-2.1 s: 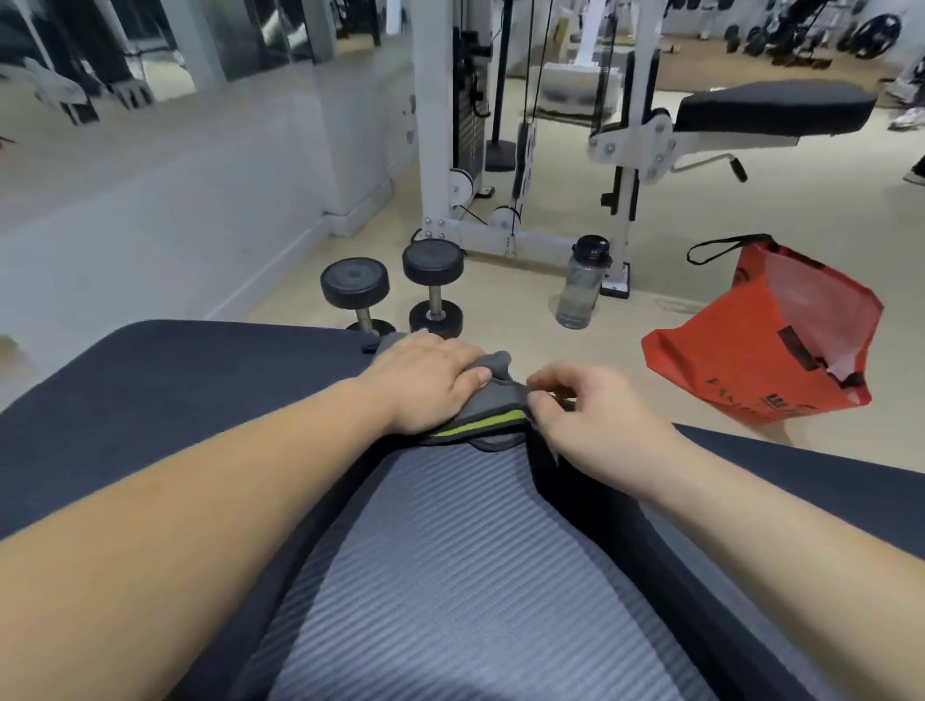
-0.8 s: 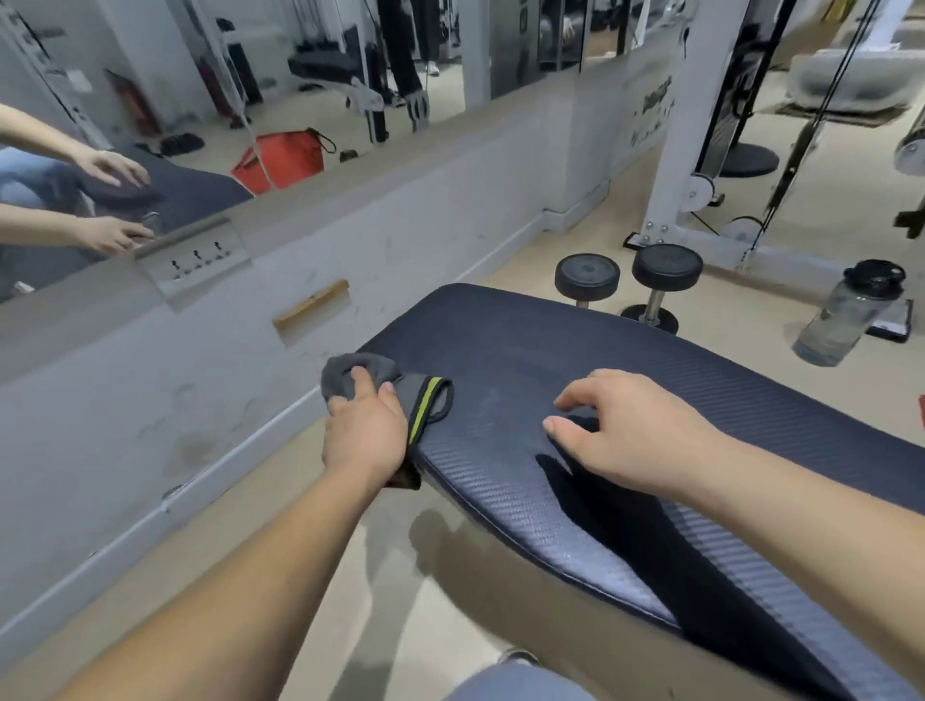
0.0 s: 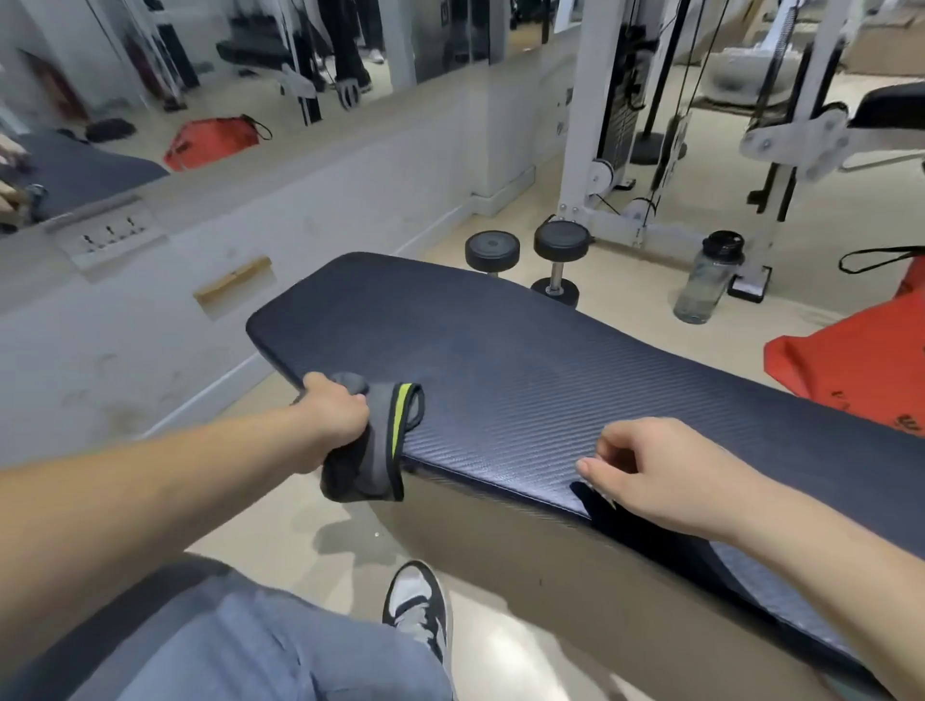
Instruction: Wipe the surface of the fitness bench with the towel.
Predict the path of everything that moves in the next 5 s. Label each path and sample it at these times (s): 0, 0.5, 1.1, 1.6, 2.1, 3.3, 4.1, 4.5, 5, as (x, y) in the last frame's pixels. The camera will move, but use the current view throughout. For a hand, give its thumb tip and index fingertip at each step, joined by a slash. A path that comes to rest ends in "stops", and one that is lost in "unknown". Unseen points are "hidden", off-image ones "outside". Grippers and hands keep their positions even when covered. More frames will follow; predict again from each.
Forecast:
gray towel with lime green lining: (369, 438) (638, 569) (750, 641) (755, 627) outside outside outside outside (730, 442)
left hand: (358, 394)/(318, 393) (612, 520)/(578, 518) (726, 574)/(676, 576) (715, 595)/(690, 566) outside/(924, 671) outside outside outside (653, 393)/(649, 396)
right hand: (579, 460)/(620, 482) (684, 482)/(739, 516) (751, 614)/(732, 522) (850, 611)/(883, 613) outside outside outside outside (681, 351)/(690, 363)

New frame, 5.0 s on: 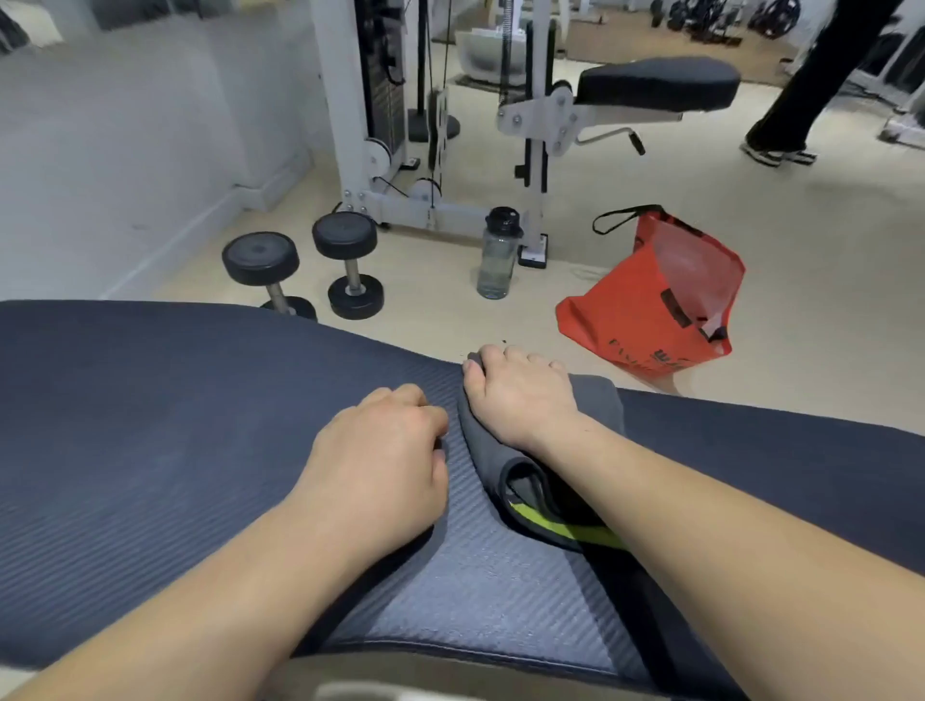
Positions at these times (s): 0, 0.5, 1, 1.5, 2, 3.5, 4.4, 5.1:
gray towel with lime green lining: (538, 448) (386, 414) (435, 563) (445, 564) (451, 555) (475, 529) (477, 557) (476, 507)
left hand: (441, 440)/(442, 439) (281, 437)/(291, 427) (327, 615)/(343, 546) (351, 652)/(417, 578) (426, 495)/(419, 551) (451, 245)/(472, 312) (439, 508)/(435, 532) (457, 506)/(396, 489)
right hand: (472, 362)/(487, 367) (320, 328)/(346, 329) (354, 529)/(364, 472) (539, 627)/(477, 609) (518, 654)/(503, 571) (523, 380)/(502, 383) (547, 554)/(544, 548) (514, 463)/(529, 467)

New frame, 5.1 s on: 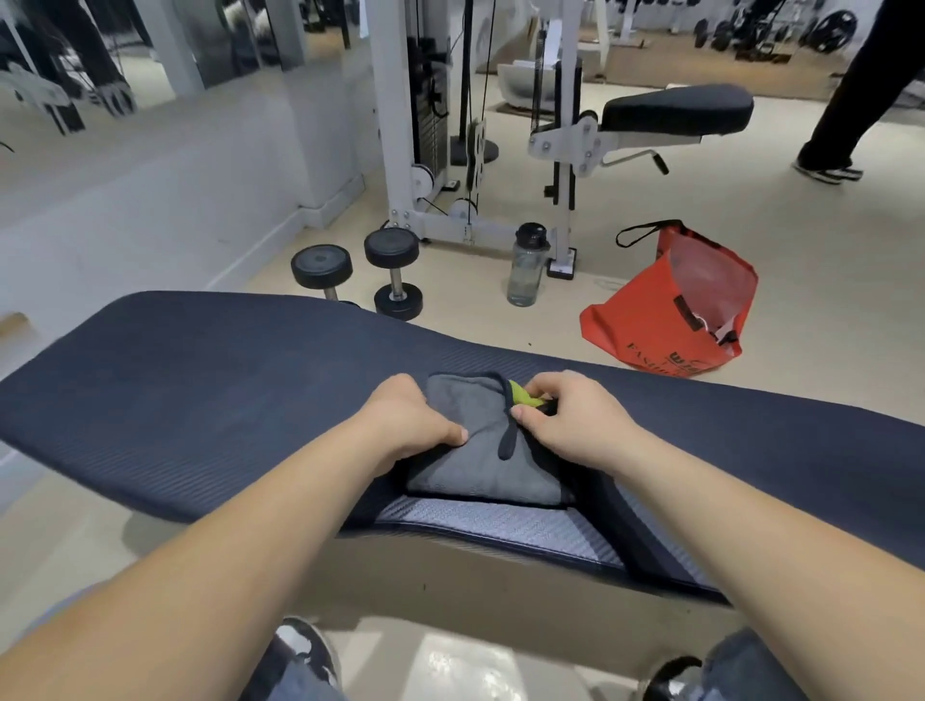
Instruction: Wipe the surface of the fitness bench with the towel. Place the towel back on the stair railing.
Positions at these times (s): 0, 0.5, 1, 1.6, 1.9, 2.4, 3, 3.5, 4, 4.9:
gray towel with lime green lining: (484, 438) (498, 437) (551, 391) (809, 3) hidden hidden hidden hidden hidden hidden
left hand: (470, 437)/(426, 420) (476, 408)/(446, 406) (555, 357)/(540, 339) outside unknown
right hand: (514, 408)/(526, 412) (517, 411)/(539, 396) (580, 392)/(563, 378) outside/(767, 60) unknown

